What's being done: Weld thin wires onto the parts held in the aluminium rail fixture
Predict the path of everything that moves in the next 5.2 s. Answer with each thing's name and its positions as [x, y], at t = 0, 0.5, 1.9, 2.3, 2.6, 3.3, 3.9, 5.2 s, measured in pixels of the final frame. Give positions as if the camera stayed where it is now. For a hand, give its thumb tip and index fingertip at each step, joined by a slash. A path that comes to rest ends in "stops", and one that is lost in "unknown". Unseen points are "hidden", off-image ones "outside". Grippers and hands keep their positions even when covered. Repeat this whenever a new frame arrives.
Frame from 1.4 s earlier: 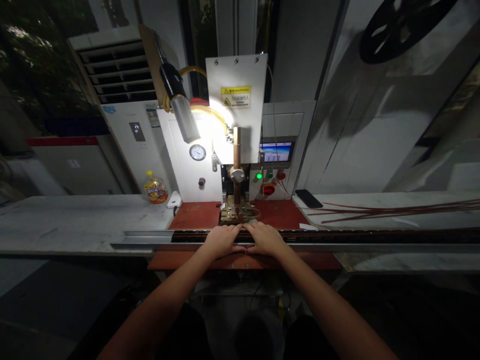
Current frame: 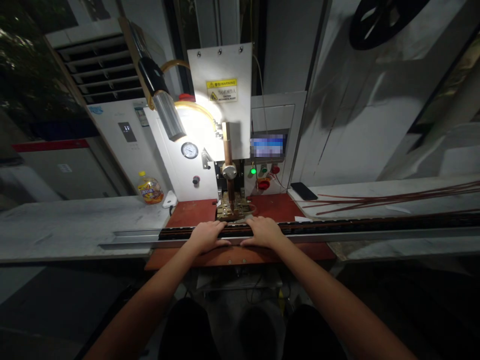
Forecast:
long aluminium rail fixture holding dark parts: [331, 231] [325, 230] [326, 231] [325, 231] [324, 230] [329, 230] [320, 230] [323, 231]
left hand: [230, 244]/[226, 226] [231, 244]/[226, 222] [241, 251]/[235, 215] [239, 254]/[234, 214] [238, 254]/[235, 215] [232, 249]/[229, 214] [230, 245]/[225, 216] [246, 250]/[241, 218]
right hand: [240, 245]/[248, 226] [240, 244]/[248, 226] [239, 245]/[244, 225] [230, 244]/[234, 228] [231, 243]/[233, 228] [243, 246]/[243, 223] [236, 244]/[245, 227] [238, 243]/[245, 225]

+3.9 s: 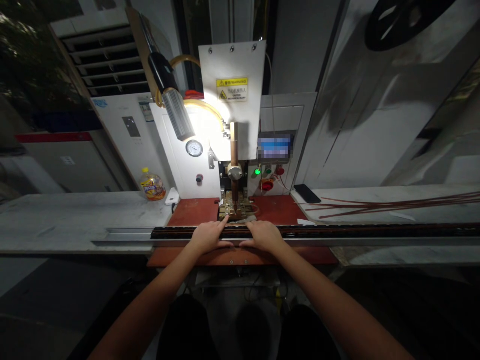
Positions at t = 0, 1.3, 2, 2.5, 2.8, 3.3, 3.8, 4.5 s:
left hand: [233, 246]/[228, 216] [248, 252]/[244, 219] [244, 248]/[240, 222] [233, 247]/[230, 223] [233, 245]/[230, 223] [238, 246]/[235, 221] [250, 247]/[244, 224] [239, 245]/[234, 224]
right hand: [239, 245]/[247, 228] [240, 243]/[247, 226] [245, 245]/[246, 225] [246, 247]/[251, 227] [246, 247]/[253, 228] [245, 245]/[252, 227] [245, 244]/[251, 227] [249, 248]/[251, 225]

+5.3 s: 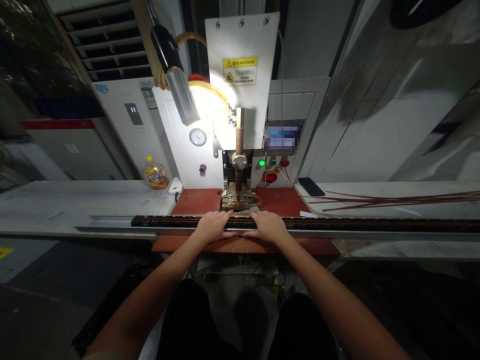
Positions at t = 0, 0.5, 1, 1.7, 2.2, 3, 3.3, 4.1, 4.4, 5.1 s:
long aluminium rail fixture holding dark parts: [308, 227] [309, 228] [308, 228] [304, 227] [296, 226] [293, 227] [292, 226] [288, 227] stops
left hand: [236, 234]/[231, 212] [248, 238]/[244, 209] [247, 237]/[242, 213] [244, 235]/[238, 214] [233, 233]/[229, 213] [248, 240]/[244, 211] [247, 238]/[242, 215] [240, 237]/[235, 215] [234, 236]/[229, 216] [239, 237]/[236, 213]
right hand: [243, 235]/[252, 218] [244, 233]/[252, 218] [244, 234]/[251, 217] [253, 235]/[259, 217] [247, 236]/[255, 219] [248, 234]/[255, 219] [247, 234]/[256, 219] [244, 237]/[248, 218] [241, 236]/[247, 217] [240, 234]/[247, 218]

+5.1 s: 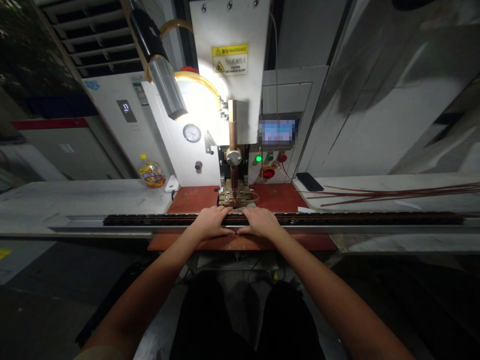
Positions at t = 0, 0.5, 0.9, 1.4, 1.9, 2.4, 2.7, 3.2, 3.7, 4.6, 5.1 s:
long aluminium rail fixture holding dark parts: [283, 222] [280, 223] [273, 223] [269, 223] [268, 223] [269, 222] [263, 223] [261, 223] [259, 223] [257, 224] [254, 222]
left hand: [235, 234]/[232, 210] [242, 240]/[238, 212] [235, 238]/[232, 213] [230, 236]/[226, 211] [240, 235]/[239, 205] [241, 236]/[240, 211] [234, 236]/[233, 212] [231, 234]/[229, 212] [231, 233]/[228, 214] [228, 242]/[231, 200] [232, 235]/[233, 206]
right hand: [236, 231]/[244, 215] [239, 233]/[243, 215] [246, 234]/[252, 213] [238, 232]/[249, 216] [239, 231]/[249, 216] [240, 232]/[249, 215] [246, 233]/[253, 217] [242, 231]/[252, 216] [241, 230]/[253, 216] [222, 231]/[230, 213] [221, 225]/[228, 210]

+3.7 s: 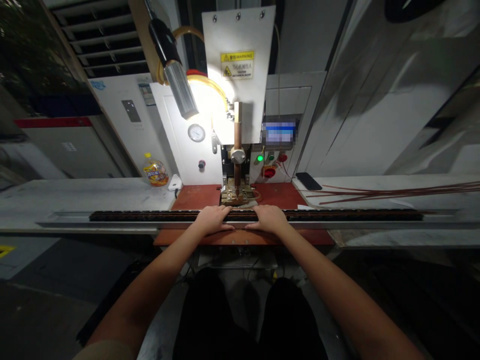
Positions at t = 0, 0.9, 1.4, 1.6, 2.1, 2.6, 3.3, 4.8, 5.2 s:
long aluminium rail fixture holding dark parts: [261, 219] [259, 220] [256, 219] [257, 220] [258, 220] [255, 220] [256, 218] [242, 219] [244, 219]
left hand: [234, 229]/[231, 210] [232, 237]/[234, 197] [235, 230]/[236, 203] [237, 225]/[236, 202] [227, 227]/[221, 205] [227, 221]/[217, 213] [228, 221]/[218, 213] [236, 229]/[232, 207] [234, 229]/[230, 210]
right hand: [244, 226]/[255, 213] [225, 226]/[232, 210] [224, 222]/[231, 207] [227, 222]/[230, 208] [221, 225]/[232, 213] [225, 227]/[236, 211] [234, 227]/[246, 213] [234, 227]/[245, 213] [237, 229]/[244, 212]

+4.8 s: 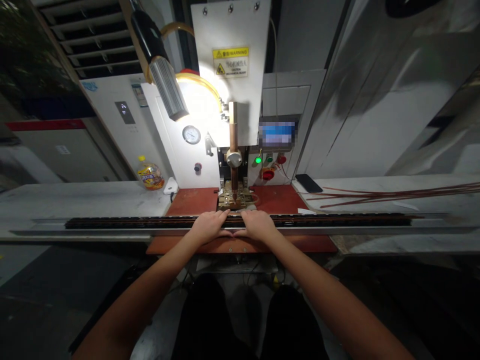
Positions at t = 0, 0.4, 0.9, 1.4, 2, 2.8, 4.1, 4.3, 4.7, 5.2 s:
long aluminium rail fixture holding dark parts: [240, 224] [242, 224] [234, 225] [233, 224] [227, 225] [223, 225] [221, 224] [220, 224] stops
left hand: [234, 236]/[229, 211] [232, 235]/[228, 214] [222, 234]/[218, 214] [231, 238]/[228, 209] [235, 237]/[232, 212] [231, 235]/[226, 215] [229, 230]/[225, 212] [230, 230]/[225, 212] [229, 230]/[224, 213] [232, 236]/[229, 214]
right hand: [232, 234]/[243, 218] [235, 235]/[242, 217] [233, 234]/[241, 217] [233, 233]/[241, 217] [239, 234]/[243, 216] [234, 234]/[244, 217] [224, 236]/[232, 218] [224, 234]/[232, 218] [226, 233]/[233, 218] [232, 232]/[243, 218]

